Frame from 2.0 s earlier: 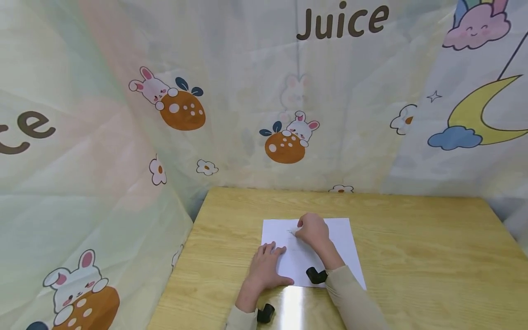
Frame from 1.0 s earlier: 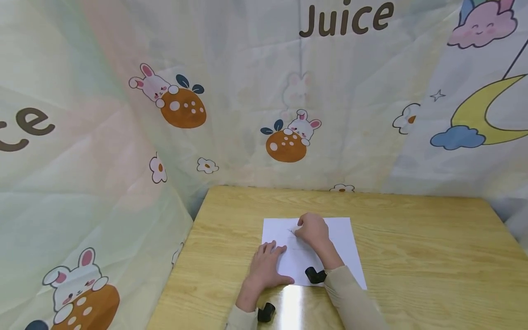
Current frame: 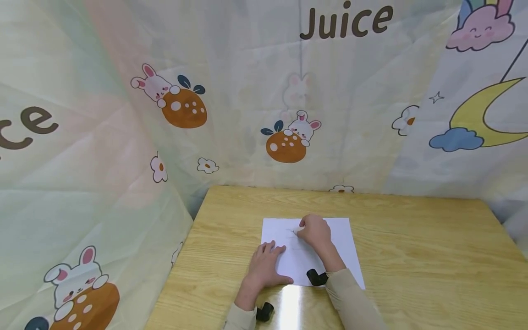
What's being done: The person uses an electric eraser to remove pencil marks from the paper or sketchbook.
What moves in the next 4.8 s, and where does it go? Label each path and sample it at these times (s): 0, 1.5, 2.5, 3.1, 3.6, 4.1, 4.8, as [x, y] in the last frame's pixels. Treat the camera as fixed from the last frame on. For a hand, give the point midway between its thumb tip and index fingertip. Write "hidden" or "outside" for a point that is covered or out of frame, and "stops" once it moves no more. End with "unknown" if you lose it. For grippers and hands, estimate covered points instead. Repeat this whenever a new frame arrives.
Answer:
white pen-shaped electric eraser: [301, 229] [296, 230] [302, 230] [333, 231] [359, 248] [359, 246] [354, 245]
right hand: [301, 231] [296, 231] [304, 233] [331, 233] [358, 249] [359, 248] [354, 247]

